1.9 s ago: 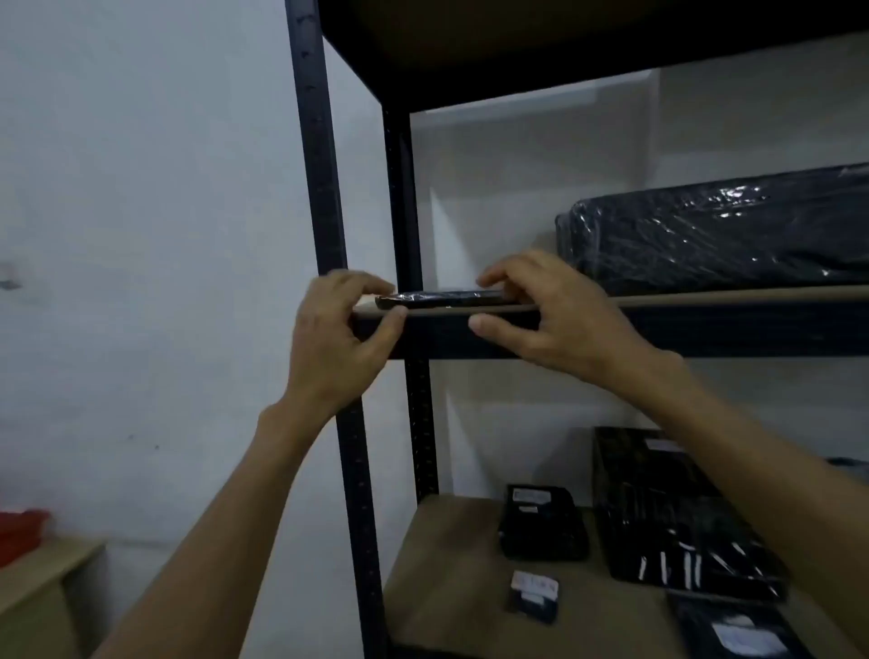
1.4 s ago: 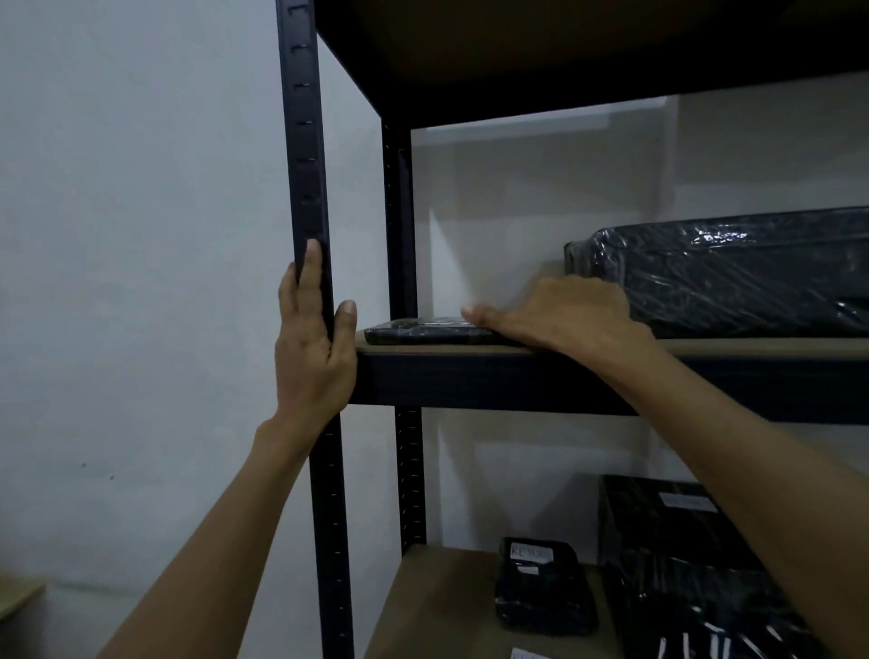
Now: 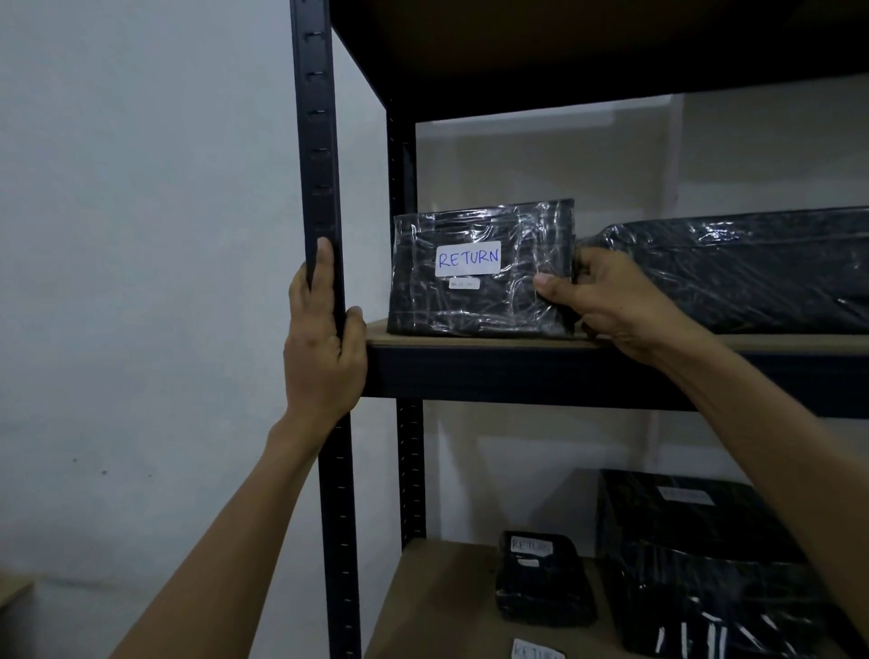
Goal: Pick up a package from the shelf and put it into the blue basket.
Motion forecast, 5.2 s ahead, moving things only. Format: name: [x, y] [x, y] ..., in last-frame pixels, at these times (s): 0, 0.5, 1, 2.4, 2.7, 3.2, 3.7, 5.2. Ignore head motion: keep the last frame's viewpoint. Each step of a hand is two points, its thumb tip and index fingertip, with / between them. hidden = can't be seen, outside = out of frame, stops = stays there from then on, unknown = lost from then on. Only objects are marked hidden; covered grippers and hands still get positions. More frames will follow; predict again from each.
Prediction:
large flat black package: [482, 269] [532, 265] outside hidden hidden hidden outside outside
left hand: [351, 304]/[319, 238] [387, 379]/[329, 319] outside unknown
right hand: [533, 280]/[534, 272] [577, 276]/[587, 265] outside unknown

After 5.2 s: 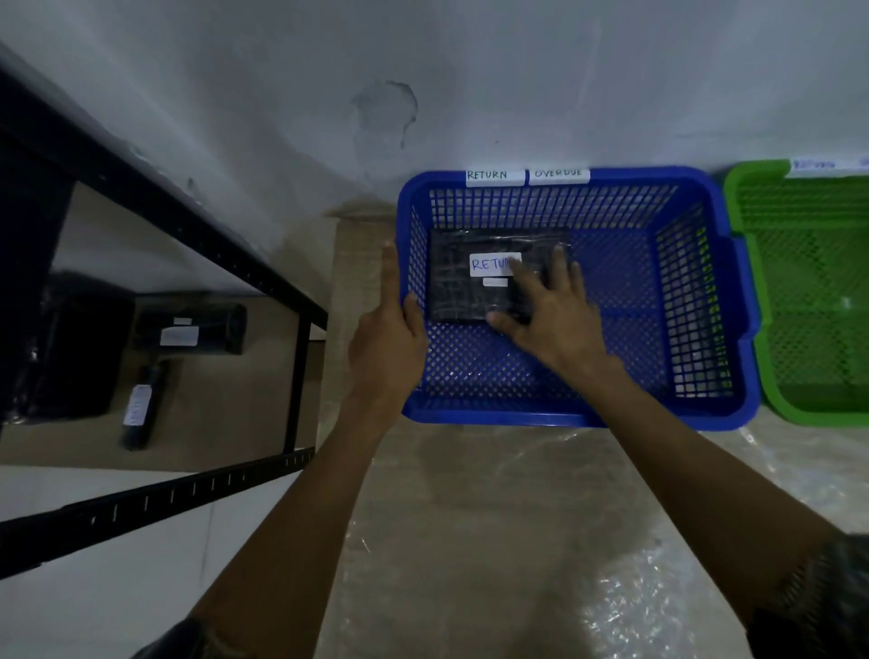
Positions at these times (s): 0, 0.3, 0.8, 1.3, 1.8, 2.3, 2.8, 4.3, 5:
left hand: [409, 295]/[379, 242] [409, 296]/[380, 244] [408, 294]/[380, 240] [400, 306]/[392, 275] outside unknown
right hand: [492, 311]/[516, 252] [484, 317]/[502, 262] [483, 318]/[505, 257] [473, 365]/[487, 327] outside unknown

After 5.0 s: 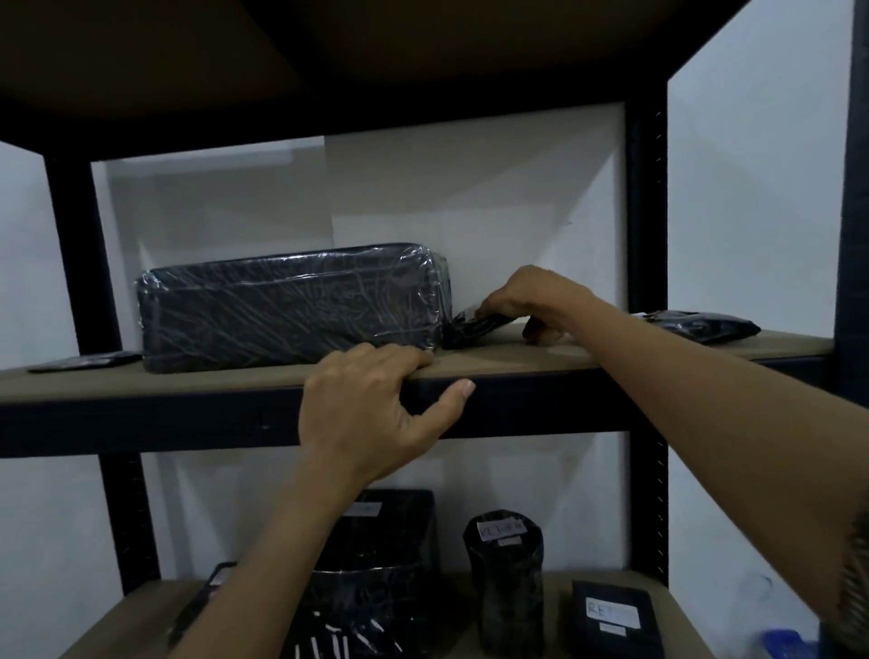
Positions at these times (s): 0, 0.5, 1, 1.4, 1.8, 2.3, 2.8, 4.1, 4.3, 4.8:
crinkled black pouch package: [486, 323] [513, 290] [518, 300] [516, 299] [536, 301] outside hidden outside outside outside
left hand: [463, 376]/[430, 363] [464, 375]/[428, 366] [462, 377]/[427, 366] [459, 375]/[420, 373] [450, 429]/[416, 368] outside unknown
right hand: [478, 318]/[506, 322] [541, 276]/[534, 267] [555, 292]/[546, 286] [554, 287]/[549, 270] [582, 265]/[581, 265] outside unknown

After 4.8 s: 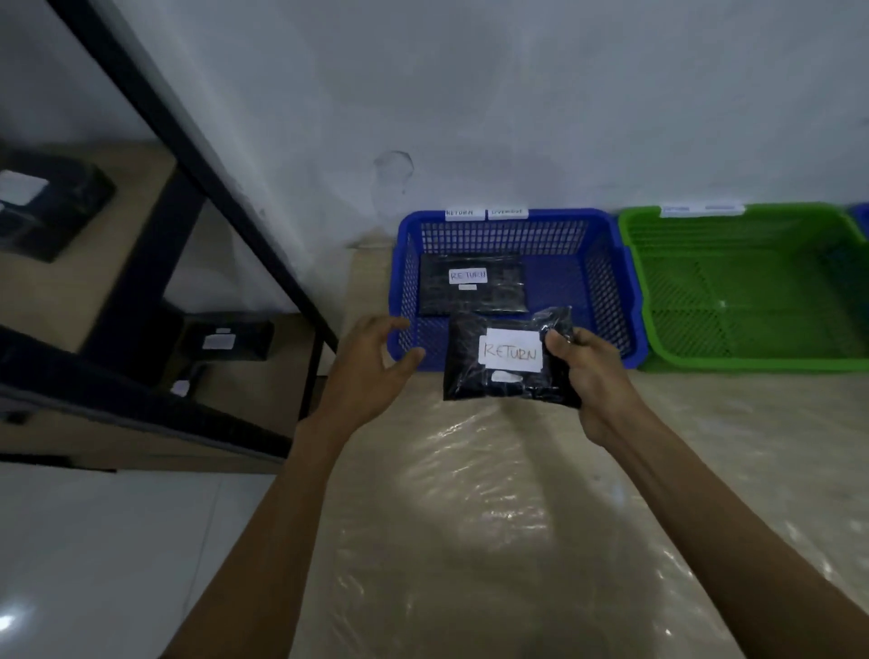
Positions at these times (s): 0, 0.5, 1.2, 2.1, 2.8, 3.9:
crinkled black pouch package: [509, 357] [475, 328] [460, 340] [455, 329] [451, 339] hidden
left hand: [419, 348]/[408, 322] [402, 317]/[391, 274] [400, 329]/[393, 277] [403, 332]/[394, 275] [408, 345]/[407, 321] unknown
right hand: [544, 333]/[533, 333] [503, 305]/[495, 308] [460, 331]/[486, 326] [430, 337]/[447, 339] [454, 381]/[458, 357] unknown

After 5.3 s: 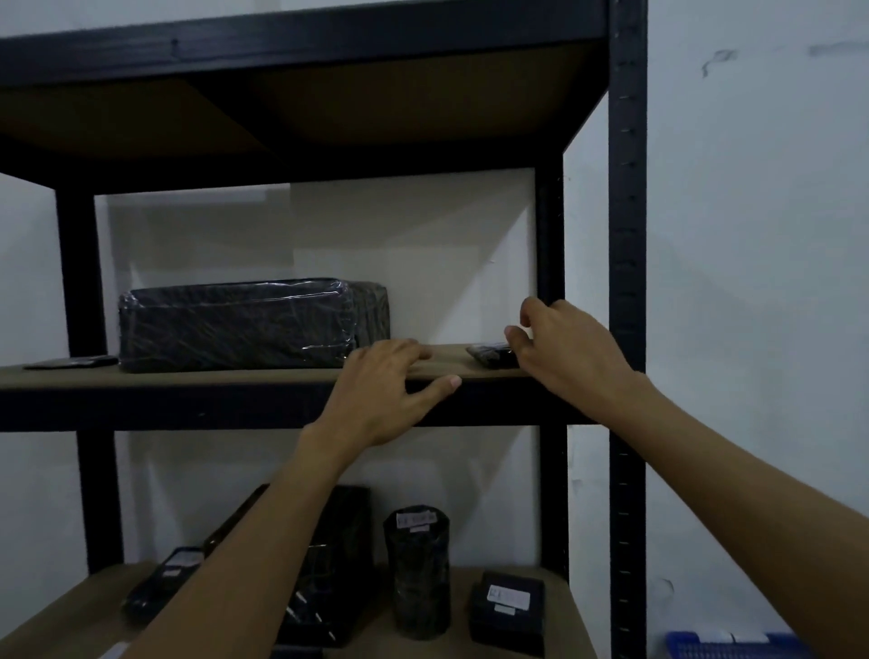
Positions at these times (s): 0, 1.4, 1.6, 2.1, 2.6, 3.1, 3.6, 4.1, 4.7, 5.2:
small square black package: [498, 356] [498, 354] [503, 354] [495, 331] [559, 447] outside hidden hidden outside outside
left hand: [458, 376]/[432, 355] [454, 372]/[425, 373] [453, 371]/[423, 374] [451, 386]/[421, 374] [462, 457]/[439, 406] outside unknown
right hand: [508, 321]/[525, 317] [485, 341]/[519, 347] [480, 340]/[515, 338] [480, 344]/[522, 286] [568, 462]/[600, 392] outside unknown

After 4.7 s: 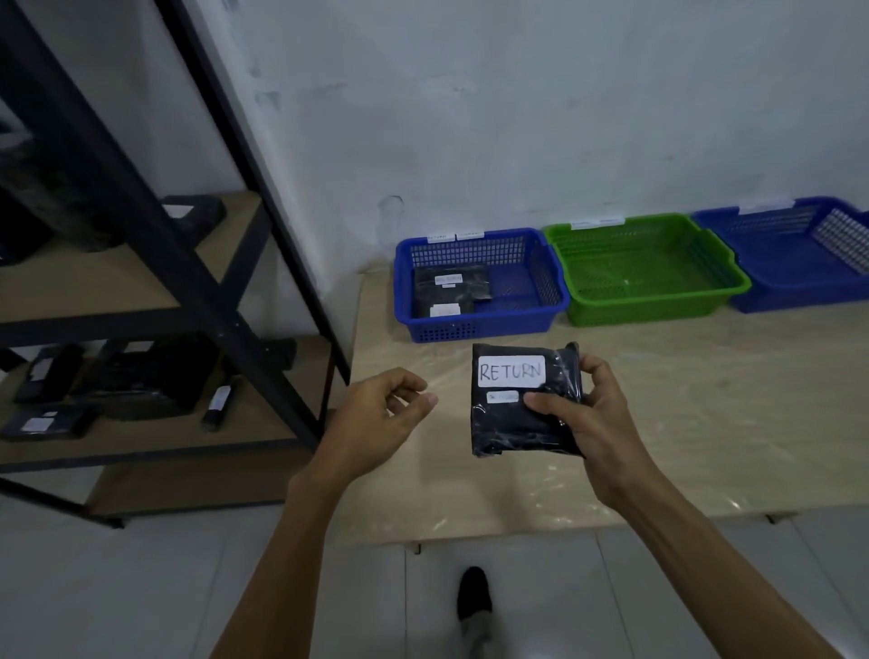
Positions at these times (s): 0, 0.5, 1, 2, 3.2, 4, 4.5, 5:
small square black package: [525, 399] [530, 317] [522, 295] [502, 317] [497, 310] [498, 310] [499, 302] [499, 302]
left hand: [432, 395]/[426, 389] [463, 321]/[457, 321] [478, 308]/[472, 309] [487, 310]/[472, 319] [488, 313]/[472, 322] [488, 312]/[471, 323] [476, 311]/[469, 313] [431, 328]/[419, 333]
right hand: [523, 401]/[554, 359] [528, 314]/[549, 289] [515, 285]/[525, 280] [498, 309]/[521, 301] [489, 301]/[494, 288] [485, 313]/[495, 285] [491, 305]/[498, 294] [476, 340]/[476, 325]

